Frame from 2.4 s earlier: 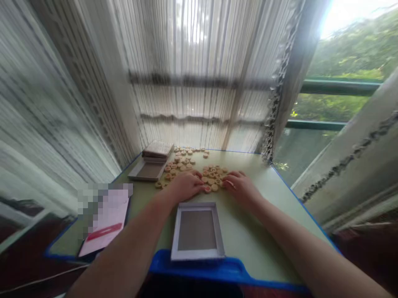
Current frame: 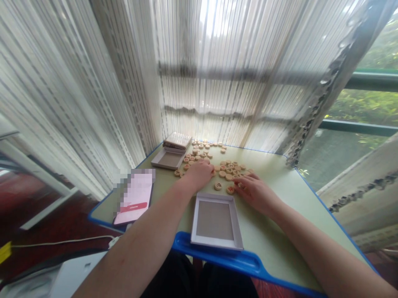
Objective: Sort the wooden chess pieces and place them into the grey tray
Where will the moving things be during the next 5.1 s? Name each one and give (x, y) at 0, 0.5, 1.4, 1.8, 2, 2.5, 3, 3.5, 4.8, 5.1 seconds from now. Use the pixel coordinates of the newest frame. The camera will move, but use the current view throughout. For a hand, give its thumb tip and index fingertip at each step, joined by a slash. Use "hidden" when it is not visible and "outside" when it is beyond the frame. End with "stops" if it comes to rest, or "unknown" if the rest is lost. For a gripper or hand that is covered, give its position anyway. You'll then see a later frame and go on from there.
left hand: (214, 173)/(211, 173) (215, 172)/(213, 172) (216, 171)/(213, 173) (203, 163)/(201, 158) (203, 164)/(195, 156) (208, 158)/(198, 147) (214, 161)/(201, 150) (225, 176)/(225, 167) (222, 171)/(218, 173) (222, 171)/(218, 172)
right hand: (236, 187)/(231, 183) (235, 183)/(228, 175) (235, 184)/(233, 189) (244, 177)/(247, 168) (241, 180)/(244, 170) (233, 189)/(232, 170) (232, 190)/(226, 180) (234, 186)/(230, 177) (234, 182)/(229, 180) (235, 183)/(233, 178)

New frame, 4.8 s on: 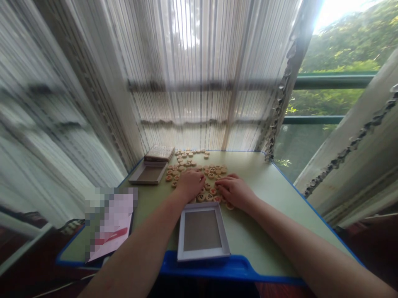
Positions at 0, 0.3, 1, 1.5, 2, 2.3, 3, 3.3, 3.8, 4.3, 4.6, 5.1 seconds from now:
left hand: (205, 177)/(203, 180) (205, 178)/(202, 179) (194, 187)/(196, 184) (206, 182)/(211, 181) (208, 186)/(211, 181) (209, 187)/(212, 183) (218, 188)/(218, 179) (212, 183)/(213, 181) (210, 184)/(207, 183) (204, 181)/(208, 181) (201, 182)/(206, 182) (206, 181)/(202, 179)
right hand: (218, 186)/(214, 185) (220, 187)/(218, 183) (222, 176)/(218, 168) (223, 186)/(217, 182) (227, 179)/(224, 177) (229, 183)/(230, 182) (238, 183)/(226, 177) (228, 175)/(224, 169) (223, 175)/(222, 169) (225, 176)/(222, 178) (226, 177)/(223, 179) (218, 195)/(213, 190)

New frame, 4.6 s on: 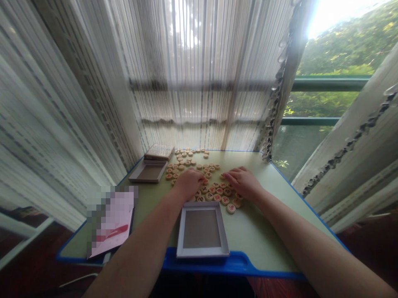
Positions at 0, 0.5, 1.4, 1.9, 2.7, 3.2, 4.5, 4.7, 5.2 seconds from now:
grey square tray: (201, 229) (201, 229) (201, 229) (201, 229) (216, 226) (220, 229) (221, 225) stops
left hand: (201, 181)/(206, 181) (206, 179)/(202, 177) (188, 200)/(188, 181) (186, 185)/(191, 178) (192, 172)/(189, 170) (185, 170)/(185, 170) (195, 166)/(194, 164) (196, 167)/(195, 165) (212, 180)/(212, 175)
right hand: (226, 175)/(223, 178) (218, 193)/(213, 188) (217, 195)/(212, 190) (221, 182)/(216, 180) (226, 201)/(215, 198) (227, 200)/(226, 203) (228, 181)/(221, 175) (237, 173)/(237, 160) (219, 191)/(213, 181)

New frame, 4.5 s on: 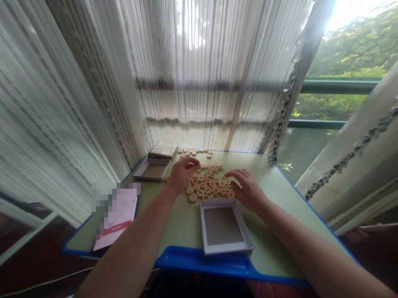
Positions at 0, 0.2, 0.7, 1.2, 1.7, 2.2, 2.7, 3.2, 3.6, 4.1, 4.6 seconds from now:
grey square tray: (224, 226) (224, 226) (224, 226) (224, 226) (224, 226) (223, 227) (225, 205) (226, 208) (225, 207) (225, 209) (225, 212)
left hand: (199, 166)/(198, 164) (199, 167)/(199, 165) (216, 180)/(216, 175) (220, 191)/(220, 176) (211, 180)/(209, 176) (217, 201)/(214, 193) (216, 184)/(216, 184) (212, 178)/(216, 179) (211, 180)/(214, 180) (210, 182)/(209, 177) (209, 178)/(205, 175)
right hand: (232, 182)/(225, 176) (241, 175)/(241, 161) (222, 191)/(217, 181) (221, 194)/(216, 185) (231, 180)/(228, 178) (230, 195)/(231, 194) (229, 188)/(226, 188) (229, 186)/(230, 186) (229, 187)/(229, 187) (230, 189)/(228, 190) (229, 191)/(228, 192)

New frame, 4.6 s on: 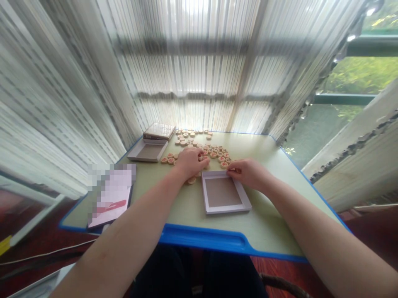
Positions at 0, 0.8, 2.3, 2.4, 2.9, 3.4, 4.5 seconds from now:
grey square tray: (224, 192) (223, 192) (226, 184) stops
left hand: (209, 158)/(204, 155) (214, 163)/(213, 159) (212, 171)/(216, 168) (211, 169)/(216, 165) (212, 171)/(214, 174) (213, 170)/(213, 171) (213, 171)/(210, 171)
right hand: (229, 171)/(227, 172) (229, 171)/(227, 174) (231, 164)/(229, 165) (231, 164)/(229, 165) (233, 177)/(223, 172) (223, 182)/(220, 174) (223, 182)/(223, 180)

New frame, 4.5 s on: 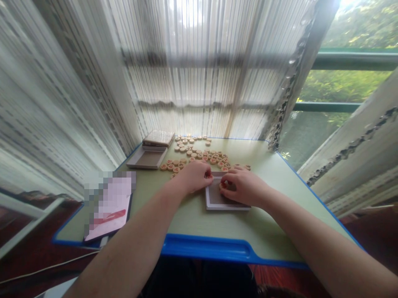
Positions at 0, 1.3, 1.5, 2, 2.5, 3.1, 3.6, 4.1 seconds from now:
grey square tray: (226, 192) (226, 192) (225, 194) (228, 200) stops
round wooden chess piece with red character: (222, 187) (222, 184) (222, 184) (213, 184) stops
left hand: (213, 177)/(210, 178) (211, 178)/(210, 178) (212, 179)/(212, 179) (210, 175)/(215, 172) (207, 174)/(211, 174) (203, 167)/(208, 168) (189, 162)/(194, 161) (181, 160)/(186, 157)
right hand: (223, 189)/(223, 186) (224, 186)/(224, 185) (224, 185)/(226, 186) (222, 184)/(218, 178) (214, 186)/(214, 184) (214, 186)/(209, 180) (212, 184)/(212, 183) (222, 176)/(219, 175)

